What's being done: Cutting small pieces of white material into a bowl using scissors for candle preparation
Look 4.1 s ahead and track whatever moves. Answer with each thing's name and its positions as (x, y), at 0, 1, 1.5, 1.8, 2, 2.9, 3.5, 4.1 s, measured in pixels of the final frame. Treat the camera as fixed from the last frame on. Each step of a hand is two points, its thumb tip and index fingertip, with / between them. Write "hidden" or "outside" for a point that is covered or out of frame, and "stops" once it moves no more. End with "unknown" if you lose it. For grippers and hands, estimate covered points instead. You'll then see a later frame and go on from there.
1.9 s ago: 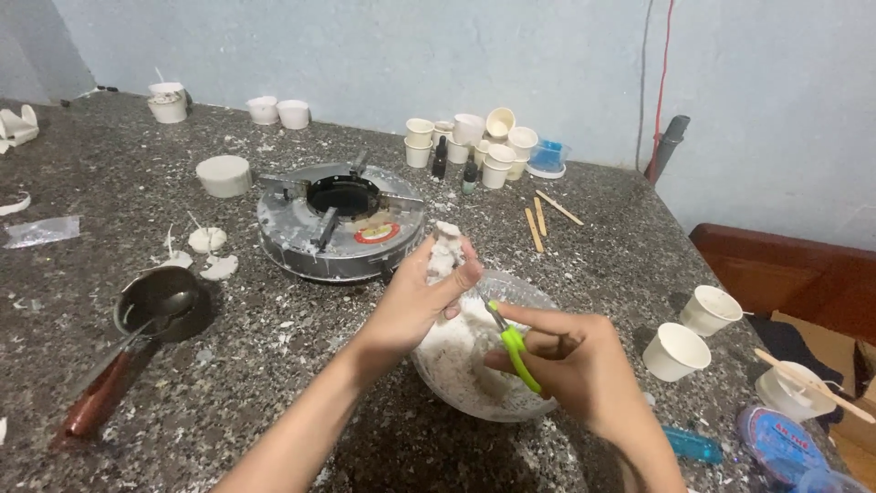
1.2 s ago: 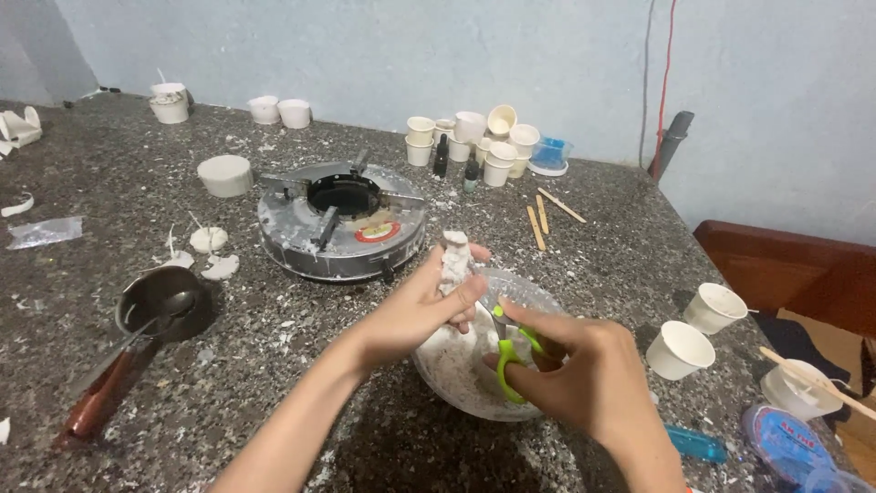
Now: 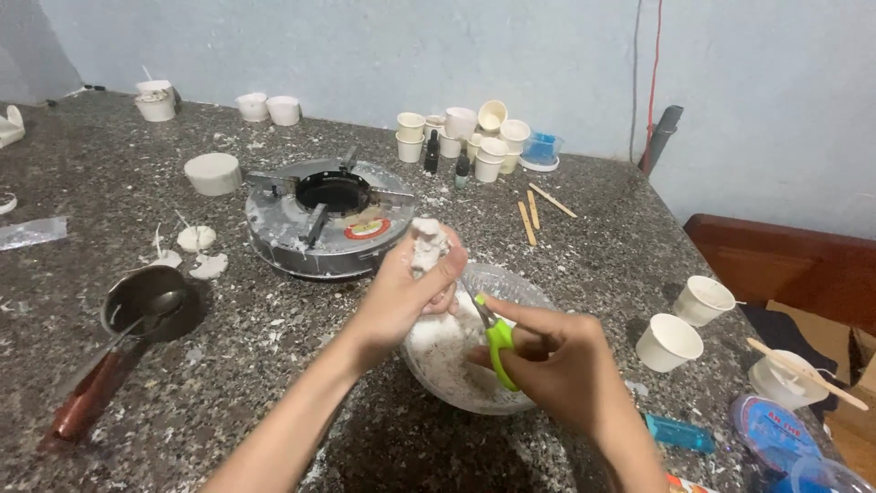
green-handled scissors: (490, 323) (497, 324) (510, 334) (529, 297) (532, 306) (500, 306) (490, 317) (493, 322)
white wax chunk: (428, 249) (445, 254) (448, 262) (438, 252) (424, 247) (451, 256) (435, 250) (431, 247)
clear bowl of white shavings: (479, 338) (479, 338) (479, 338) (479, 338) (467, 325) (447, 329) stops
left hand: (466, 254)/(463, 261) (473, 262)/(431, 219) (478, 270)/(479, 262) (462, 257)/(447, 230) (448, 244)/(422, 223) (448, 233)/(444, 218) (463, 259)/(424, 211) (466, 254)/(439, 207)
right hand: (490, 352)/(476, 298) (506, 353)/(487, 301) (519, 362)/(494, 331) (524, 331)/(529, 286) (524, 331)/(521, 303) (506, 346)/(489, 283) (491, 352)/(481, 288) (492, 355)/(481, 297)

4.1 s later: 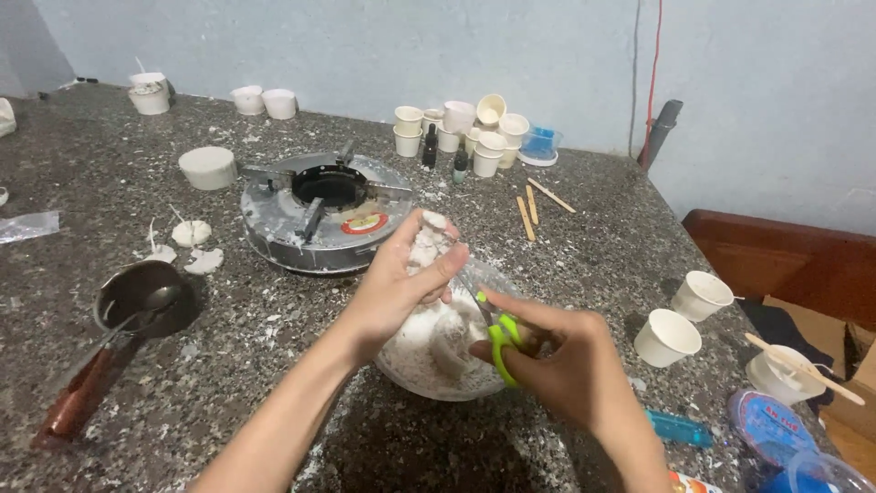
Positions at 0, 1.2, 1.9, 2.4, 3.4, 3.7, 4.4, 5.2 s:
white wax chunk: (430, 244) (427, 247) (445, 252) (450, 263) (442, 255) (443, 255) (439, 253) (438, 249)
left hand: (466, 250)/(438, 203) (472, 260)/(464, 249) (486, 273)/(427, 218) (489, 286)/(474, 245) (473, 267)/(430, 216) (472, 268)/(432, 216) (474, 274)/(432, 217) (481, 277)/(423, 207)
right hand: (492, 352)/(480, 294) (501, 354)/(480, 294) (493, 355)/(487, 288) (493, 357)/(483, 295) (495, 357)/(481, 292) (497, 358)/(480, 294) (493, 361)/(480, 308) (469, 362)/(472, 295)

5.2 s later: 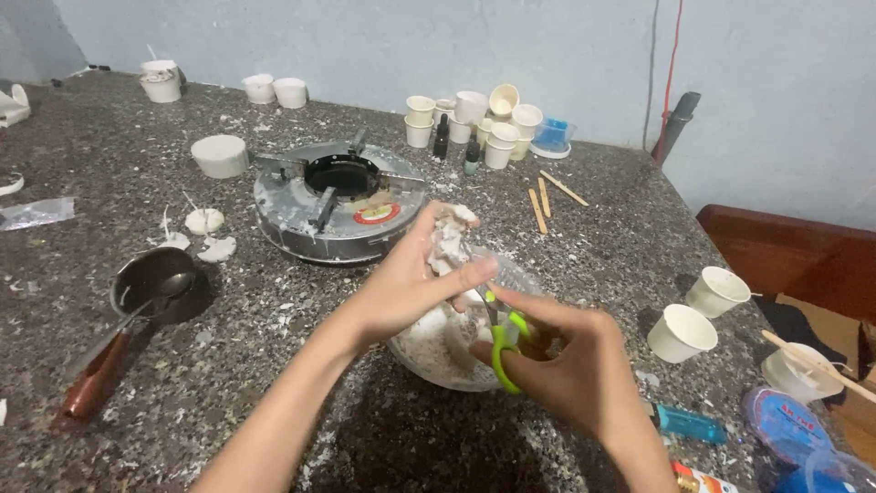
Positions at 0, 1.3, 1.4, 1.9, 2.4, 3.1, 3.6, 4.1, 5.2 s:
left hand: (497, 268)/(436, 197) (481, 254)/(443, 197) (483, 253)/(439, 197) (482, 251)/(455, 199) (480, 258)/(428, 205) (483, 270)/(439, 199) (488, 266)/(442, 199) (479, 253)/(471, 235) (498, 267)/(472, 211)

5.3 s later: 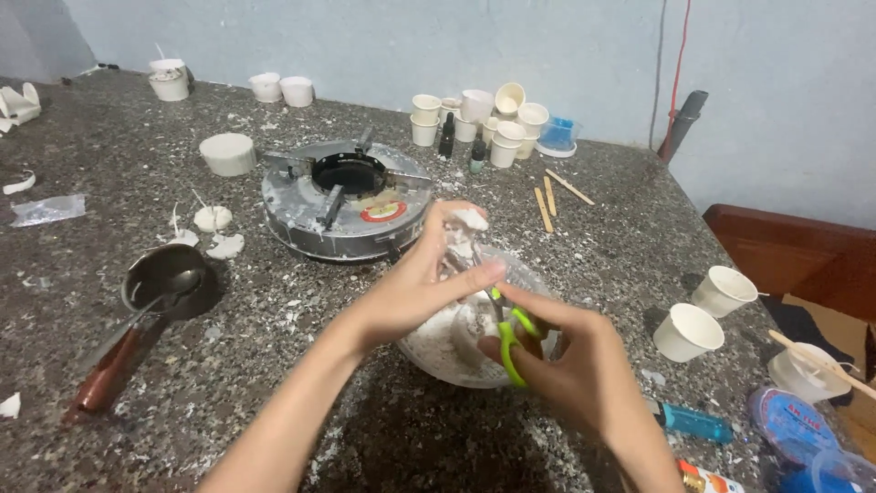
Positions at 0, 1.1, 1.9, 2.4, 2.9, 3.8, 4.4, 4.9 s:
green-handled scissors: (501, 314) (508, 318) (493, 307) (507, 292) (503, 272) (507, 284) (532, 285) (528, 296)
white wax chunk: (461, 240) (464, 245) (447, 228) (458, 231) (451, 229) (448, 223) (467, 221) (471, 229)
left hand: (502, 272)/(482, 215) (498, 275)/(459, 206) (469, 239)/(434, 191) (491, 249)/(487, 211) (492, 244)/(479, 202) (484, 238)/(426, 186) (467, 223)/(478, 196) (487, 242)/(480, 211)
right hand: (491, 354)/(489, 284) (503, 358)/(496, 292) (503, 348)/(484, 293) (513, 304)/(502, 283) (532, 294)/(509, 246) (510, 321)/(522, 268) (528, 328)/(545, 265) (534, 327)/(539, 273)

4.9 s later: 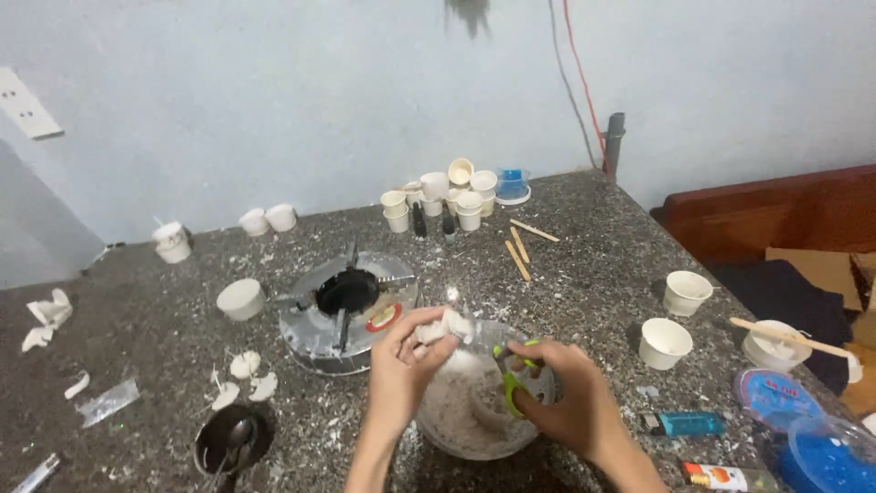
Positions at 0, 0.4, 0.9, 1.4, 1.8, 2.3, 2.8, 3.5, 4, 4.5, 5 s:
green-handled scissors: (506, 368) (511, 375) (499, 387) (499, 377) (501, 385) (501, 379) (509, 385) (497, 387) stops
white wax chunk: (445, 329) (445, 332) (438, 333) (410, 313) (423, 320) (427, 323) (424, 316) (429, 323) stops
left hand: (459, 339)/(450, 310) (460, 344)/(433, 320) (454, 346)/(440, 321) (420, 322)/(408, 301) (432, 331)/(422, 306) (438, 335)/(430, 313) (427, 324)/(421, 300) (433, 328)/(432, 308) (431, 323)/(432, 307) (437, 333)/(440, 315) (434, 329)/(432, 311)
right hand: (516, 395)/(512, 347) (519, 401)/(518, 357) (504, 408)/(505, 372) (514, 390)/(509, 364) (508, 408)/(509, 376) (508, 398)/(505, 367) (511, 404)/(513, 370) (510, 407)/(501, 373) (503, 417)/(500, 380) stops

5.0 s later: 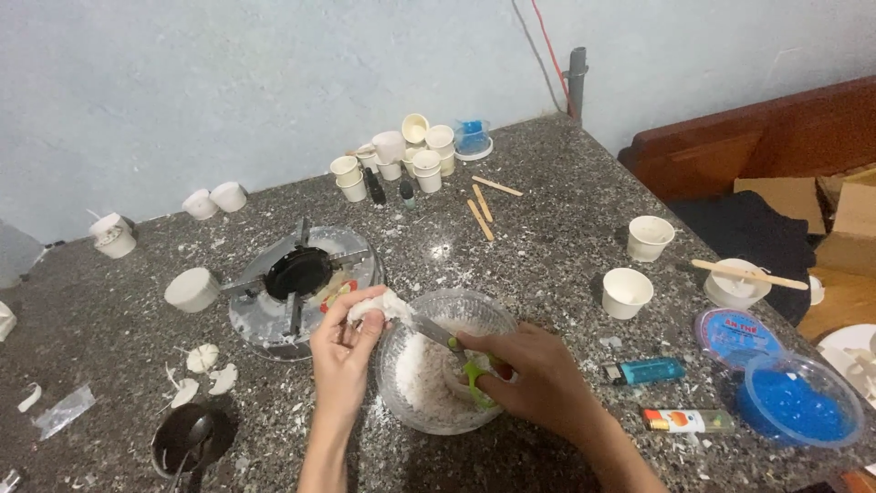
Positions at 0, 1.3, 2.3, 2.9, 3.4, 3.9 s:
right hand: (475, 373)/(460, 344) (477, 380)/(465, 340) (482, 384)/(457, 346) (468, 391)/(462, 351) (482, 384)/(459, 340) (472, 390)/(458, 348)

